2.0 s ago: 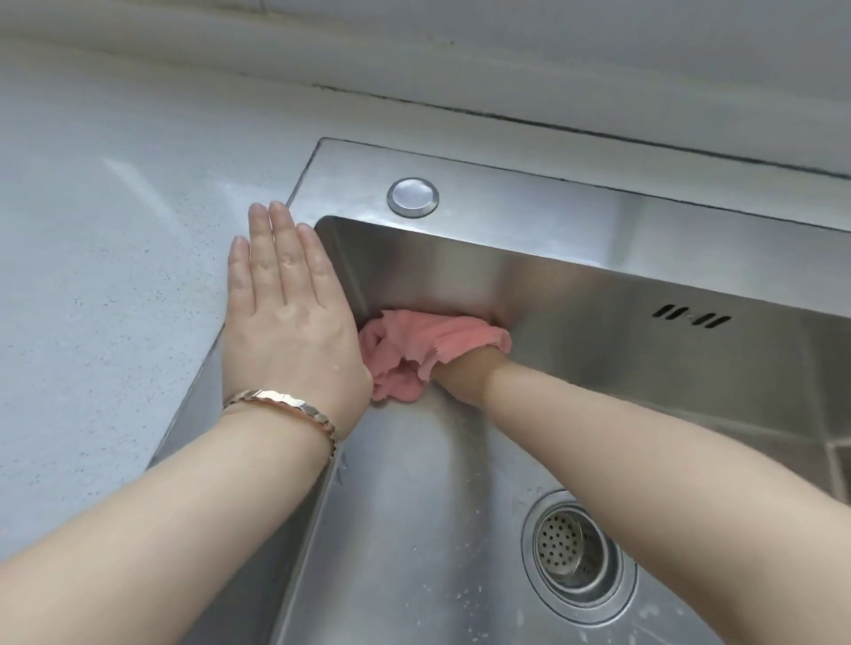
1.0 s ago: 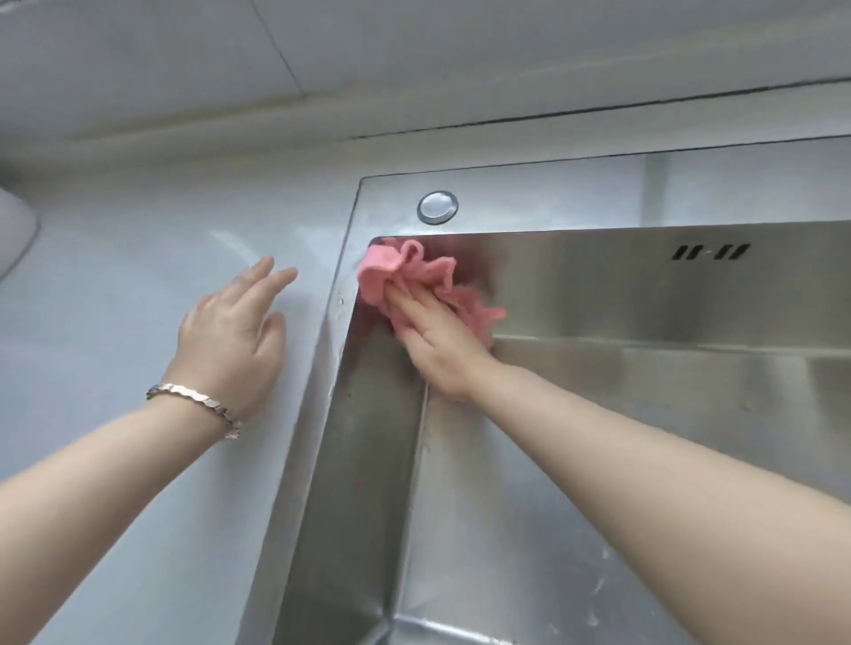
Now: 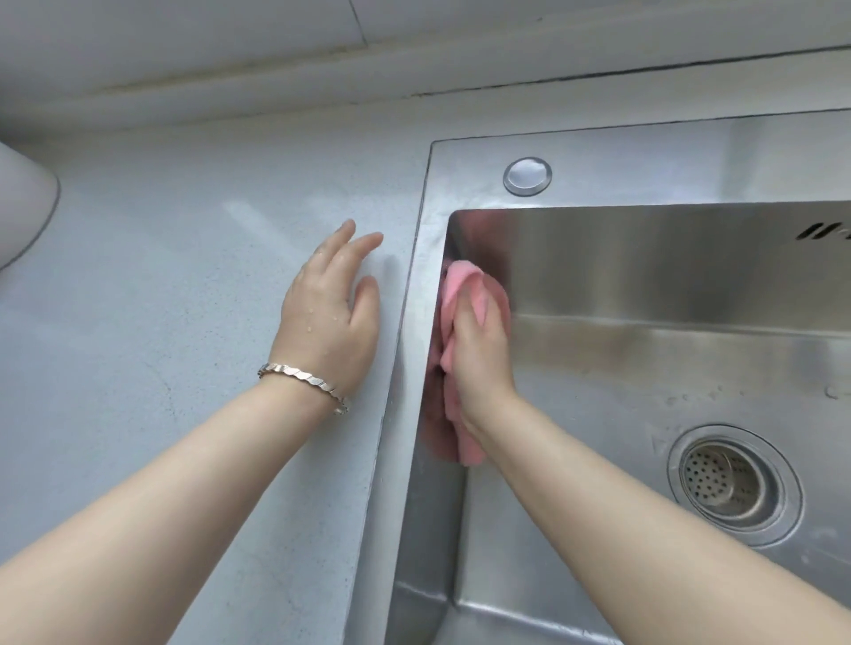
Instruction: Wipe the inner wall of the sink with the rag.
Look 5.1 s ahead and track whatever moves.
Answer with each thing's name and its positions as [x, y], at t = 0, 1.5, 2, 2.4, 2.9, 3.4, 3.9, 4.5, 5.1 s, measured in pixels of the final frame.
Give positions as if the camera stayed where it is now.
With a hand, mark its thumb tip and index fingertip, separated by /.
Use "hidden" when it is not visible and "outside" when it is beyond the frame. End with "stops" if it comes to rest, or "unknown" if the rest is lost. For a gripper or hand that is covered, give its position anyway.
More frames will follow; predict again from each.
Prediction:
pink rag: [461, 313] [413, 343] [424, 560] outside outside outside outside outside outside
left hand: [365, 274]/[376, 231] [257, 398]/[280, 335] [354, 450]/[369, 383] [363, 453]/[382, 389] [381, 544]/[394, 468] [446, 583]/[444, 494] outside/[511, 552] outside/[677, 600] outside/[720, 643]
right hand: [458, 283]/[450, 281] [391, 314]/[386, 290] [443, 488]/[425, 507] unknown

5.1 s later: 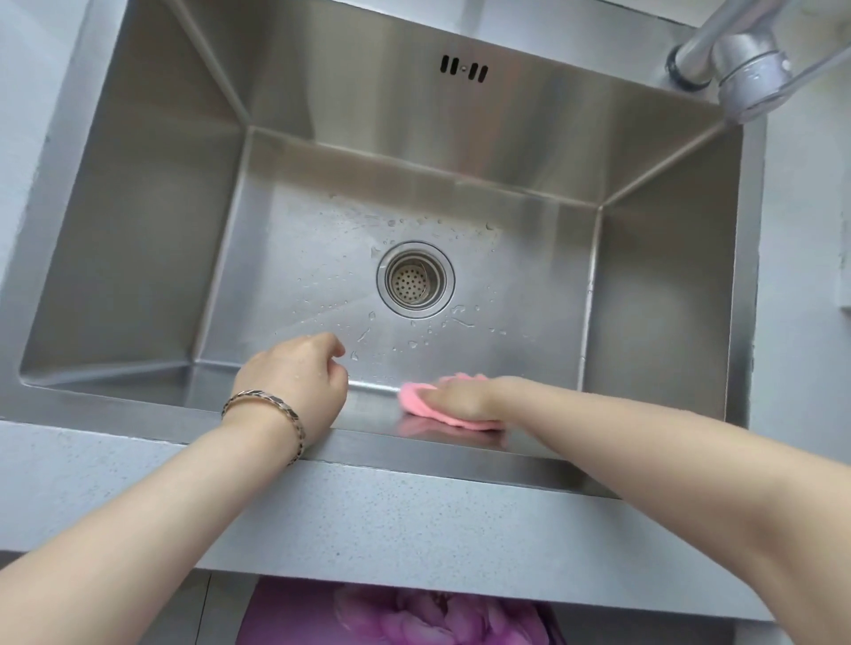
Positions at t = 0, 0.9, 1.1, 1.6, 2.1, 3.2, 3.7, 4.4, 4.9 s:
pink rag: [441, 406] [696, 221] [687, 229] [645, 192] [610, 350] [308, 213] [295, 184] [348, 343] [356, 350]
left hand: [326, 347]/[340, 334] [439, 202]/[456, 135] [443, 136]/[453, 17] [412, 108]/[441, 13] [405, 194]/[426, 109] [229, 197]/[223, 149] [189, 196]/[199, 144] [206, 212]/[221, 180] [302, 242]/[320, 214]
right hand: [422, 396]/[434, 427] [658, 276]/[676, 257] [649, 274]/[653, 261] [610, 222]/[608, 203] [582, 370]/[575, 365] [274, 246]/[270, 207] [259, 209]/[266, 170] [360, 369]/[334, 346] [367, 387]/[351, 369]

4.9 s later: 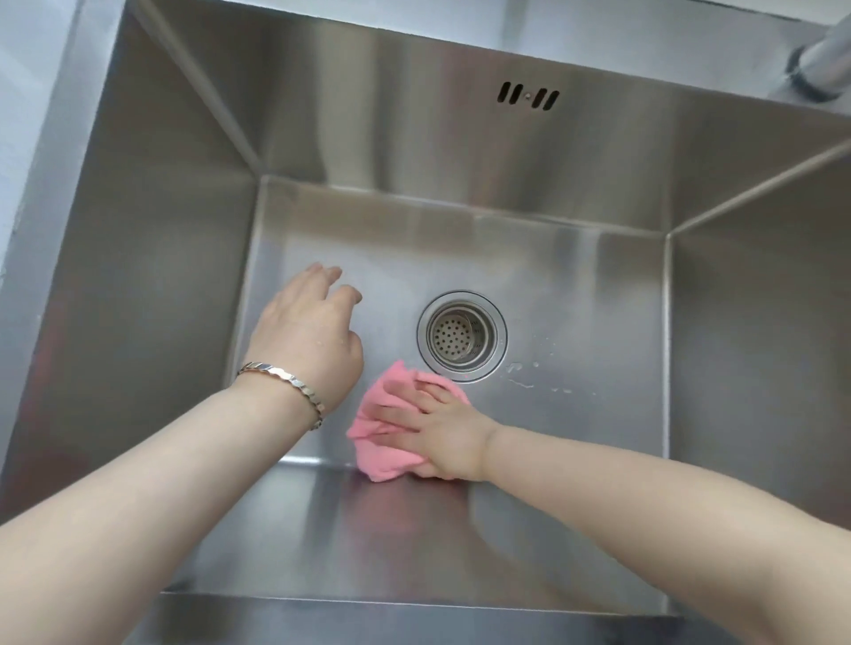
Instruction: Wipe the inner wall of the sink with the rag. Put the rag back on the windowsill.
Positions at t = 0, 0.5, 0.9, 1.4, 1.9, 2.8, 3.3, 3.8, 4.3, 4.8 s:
pink rag: [396, 423] [508, 412] [568, 315] [623, 369] [378, 386] [618, 461] [374, 391] hidden hidden hidden
left hand: [336, 319]/[353, 279] [392, 311]/[410, 276] [403, 313]/[419, 281] [396, 310]/[412, 282] [309, 308]/[331, 278] [379, 277]/[399, 246] [303, 333]/[296, 317] unknown
right hand: [414, 470]/[392, 446] [532, 370]/[531, 331] [498, 345]/[485, 303] [571, 400]/[590, 342] [374, 439]/[341, 413] [604, 467]/[599, 463] [355, 397]/[358, 340] unknown

